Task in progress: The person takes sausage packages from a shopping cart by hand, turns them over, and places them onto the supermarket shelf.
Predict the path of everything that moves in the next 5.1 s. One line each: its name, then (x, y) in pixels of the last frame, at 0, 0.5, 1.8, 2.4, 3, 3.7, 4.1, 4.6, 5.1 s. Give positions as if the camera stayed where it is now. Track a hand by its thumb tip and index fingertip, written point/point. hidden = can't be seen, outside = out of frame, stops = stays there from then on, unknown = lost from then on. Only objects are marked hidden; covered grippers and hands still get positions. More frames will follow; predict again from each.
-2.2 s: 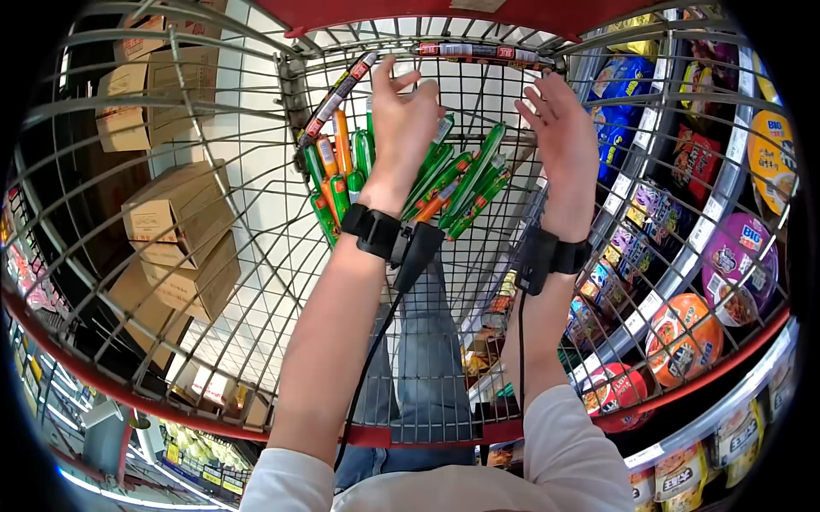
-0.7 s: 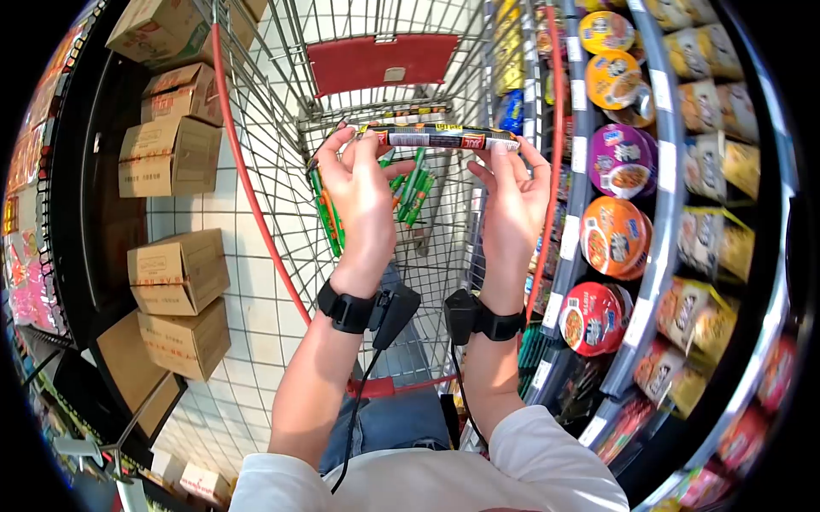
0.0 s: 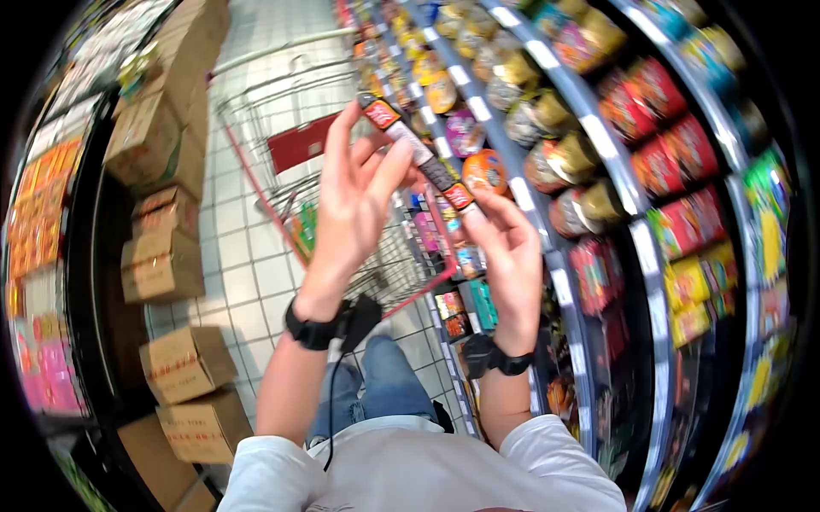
black-wrapped sausage stick: (418, 154) (667, 344) (670, 494) (705, 435) (704, 418) (700, 420) (700, 424) (704, 434) hidden
left hand: (406, 143)/(366, 102) (650, 366)/(677, 320) (671, 478)/(682, 473) (706, 416)/(712, 411) (707, 402)/(709, 397) (702, 412)/(701, 408) (703, 414)/(702, 410) (704, 425)/(704, 423) (680, 416)/(671, 422)
right hand: (467, 215)/(466, 191) (660, 362)/(671, 326) (660, 508)/(666, 505) (697, 463)/(695, 457) (701, 433)/(699, 432) (695, 428)/(694, 427) (698, 432)/(696, 430) (696, 462)/(701, 460) (691, 447)/(692, 450)

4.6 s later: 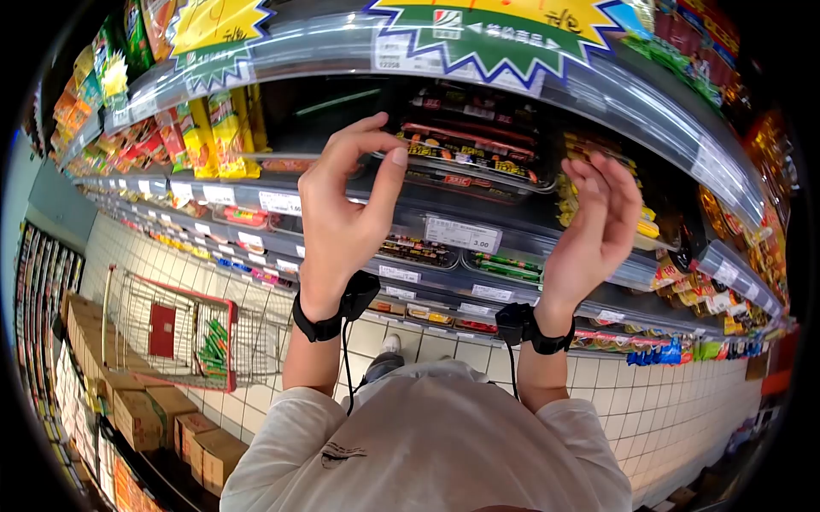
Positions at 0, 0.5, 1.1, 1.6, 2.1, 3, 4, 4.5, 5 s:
black-wrapped sausage stick: hidden hidden hidden (196, 359) (196, 359) (196, 359) (194, 362) (186, 355) (159, 344)
left hand: (394, 148)/(395, 145) (243, 272)/(251, 290) (130, 365)/(131, 360) (142, 416)/(144, 414) (153, 367)/(155, 366) (188, 364)/(189, 372) (191, 363)/(196, 373) (182, 361)/(186, 369) (156, 360)/(159, 363)
right hand: (594, 179)/(610, 157) (402, 231)/(401, 237) (145, 312)/(141, 319) (116, 347)/(114, 352) (137, 328)/(137, 330) (176, 343)/(179, 346) (175, 346)/(183, 349) (166, 336)/(175, 341) (143, 329)/(144, 326)

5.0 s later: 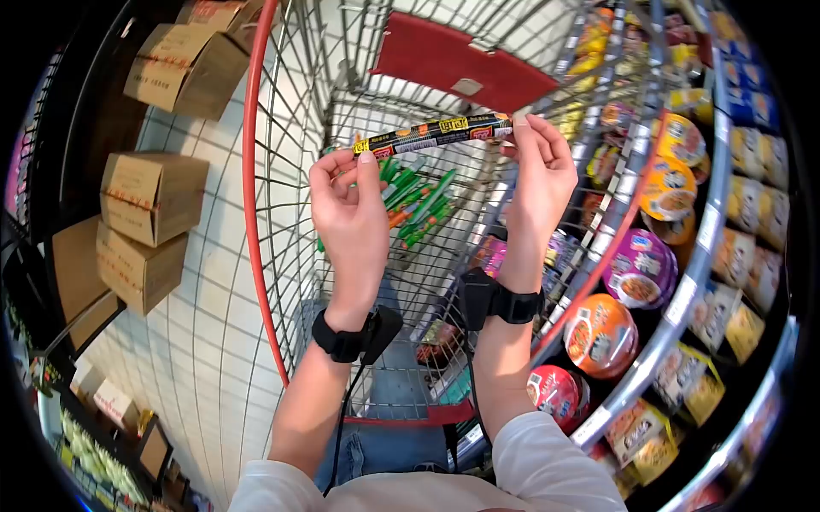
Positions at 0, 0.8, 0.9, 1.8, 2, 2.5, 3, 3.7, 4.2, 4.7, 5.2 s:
black-wrapped sausage stick: (436, 133) hidden hidden hidden hidden hidden hidden hidden outside outside outside

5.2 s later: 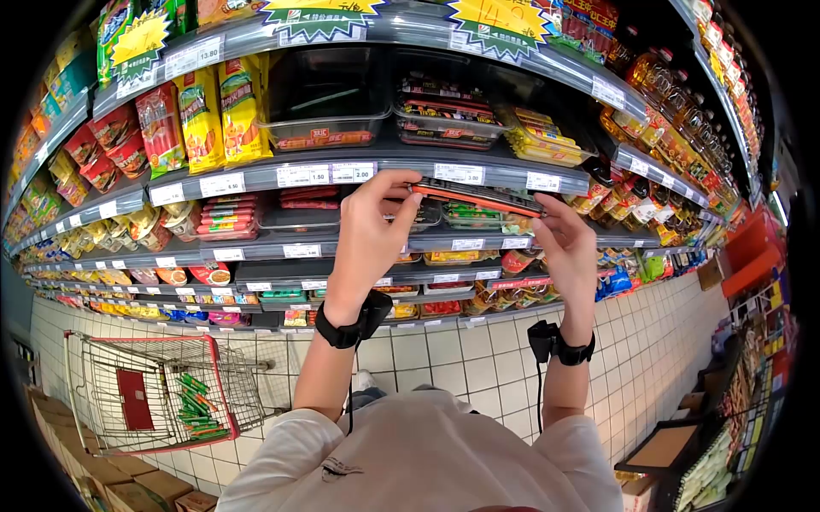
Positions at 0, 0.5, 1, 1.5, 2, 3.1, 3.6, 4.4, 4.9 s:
black-wrapped sausage stick: (475, 197) (453, 121) (458, 73) (454, 74) (451, 75) hidden hidden hidden hidden
left hand: (418, 193)/(416, 173) (410, 127)/(407, 105) (431, 69)/(423, 61) (431, 69)/(426, 66) (434, 70)/(429, 69) (439, 94)/(428, 85) (421, 105)/(421, 98) (407, 280)/(412, 280) (363, 373)/(362, 362)
right hand: (534, 221)/(536, 196) (504, 143)/(505, 121) (494, 77)/(496, 68) (480, 73)/(486, 67) (469, 72)/(471, 69) (462, 79)/(466, 80) (474, 94)/(468, 89) (529, 206)/(517, 198) (487, 261)/(473, 251)

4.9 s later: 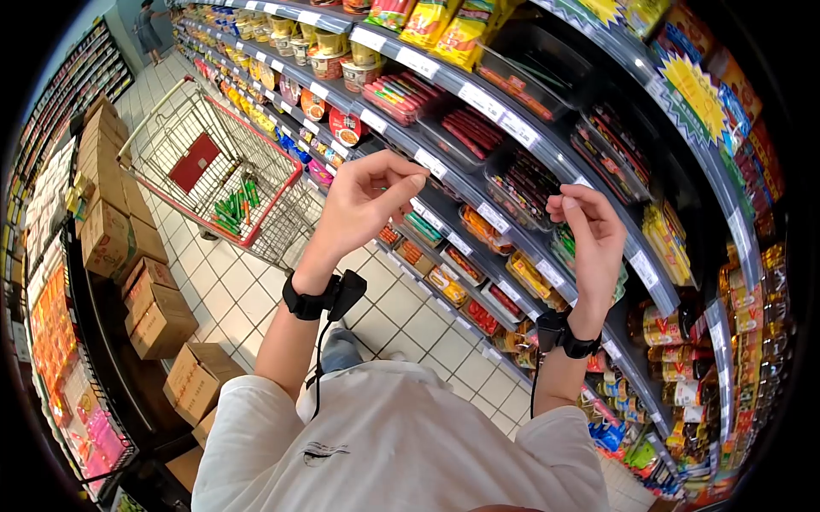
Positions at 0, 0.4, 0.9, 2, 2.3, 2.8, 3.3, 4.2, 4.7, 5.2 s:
black-wrapped sausage stick: hidden hidden hidden (222, 167) (222, 167) (222, 167) (220, 169) (223, 171) (206, 165) (185, 167)
left hand: (419, 180)/(424, 178) (260, 126)/(272, 126) (126, 168)/(131, 162) (202, 186)/(205, 193) (211, 192)/(213, 199) (206, 172)/(207, 176) (212, 173)/(213, 178) (216, 167)/(212, 172) (191, 172)/(190, 175) (169, 186)/(170, 192)
right hand: (567, 196)/(562, 184) (413, 106)/(402, 103) (192, 100)/(186, 107) (205, 161)/(207, 164) (213, 167)/(220, 168) (228, 152)/(228, 153) (221, 159)/(225, 156) (222, 159)/(224, 163) (210, 142)/(211, 144) (186, 137)/(185, 138)

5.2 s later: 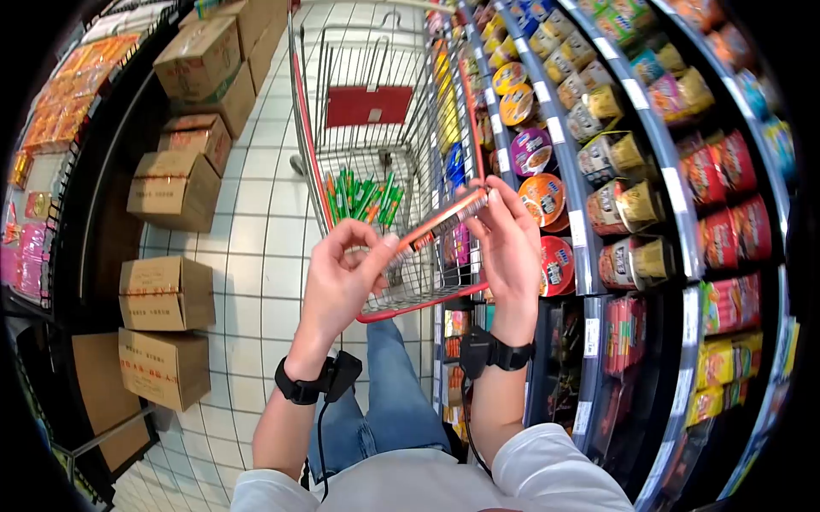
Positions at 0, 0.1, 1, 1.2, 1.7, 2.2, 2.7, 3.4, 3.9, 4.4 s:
black-wrapped sausage stick: (438, 223) (480, 256) outside outside outside outside outside outside (677, 508) (672, 500)
left hand: (390, 236)/(379, 248) (428, 287)/(411, 291) outside unknown
right hand: (499, 191)/(487, 177) (549, 223)/(537, 202) outside outside unknown

